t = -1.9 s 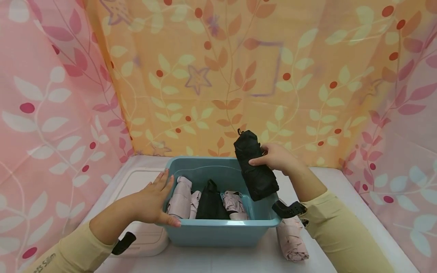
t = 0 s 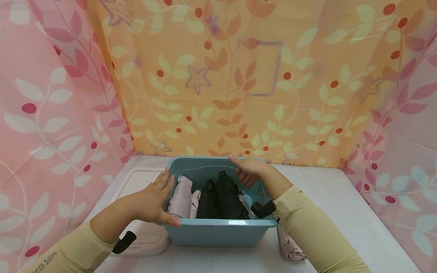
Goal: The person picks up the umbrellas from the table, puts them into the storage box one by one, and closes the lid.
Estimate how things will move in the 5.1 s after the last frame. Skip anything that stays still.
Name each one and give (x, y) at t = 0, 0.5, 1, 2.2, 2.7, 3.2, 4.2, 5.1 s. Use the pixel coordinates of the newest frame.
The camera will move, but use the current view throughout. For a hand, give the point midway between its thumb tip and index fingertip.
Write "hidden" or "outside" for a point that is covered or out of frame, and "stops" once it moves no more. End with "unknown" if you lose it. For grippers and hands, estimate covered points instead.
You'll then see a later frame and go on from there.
pale pink patterned folded umbrella: (287, 241) (287, 241) (287, 241) (287, 241) (287, 241) (287, 241) (286, 234) (291, 214)
right hand: (231, 166) (234, 166) (239, 157) (294, 172) (296, 201) (293, 220) (282, 222) (289, 207)

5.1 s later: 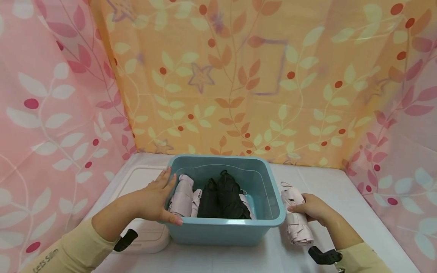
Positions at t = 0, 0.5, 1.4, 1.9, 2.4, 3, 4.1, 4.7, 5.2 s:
pale pink patterned folded umbrella: (296, 216) (306, 195) (282, 160) (254, 158) (225, 172) (215, 178) (196, 195) stops
right hand: (291, 208) (300, 186) (277, 150) (248, 149) (220, 163) (210, 169) (211, 154) (215, 154) (242, 148)

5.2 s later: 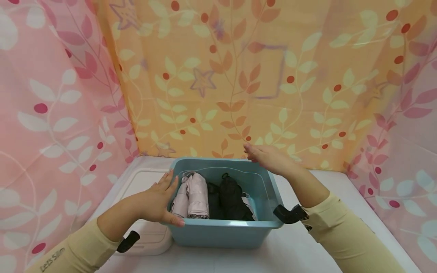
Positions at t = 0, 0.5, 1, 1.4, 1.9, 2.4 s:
right hand: (242, 150) (270, 177) (271, 200) stops

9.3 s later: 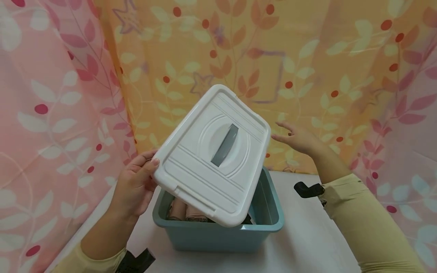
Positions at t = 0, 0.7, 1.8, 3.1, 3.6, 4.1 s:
white box lid with gray handle: (218, 151) (230, 159) (233, 148) (222, 166) (220, 178) hidden
left hand: (158, 155) (170, 156) (187, 179) (166, 174) (165, 186) unknown
right hand: (273, 129) (273, 128) (289, 142) (273, 180) (269, 191) unknown

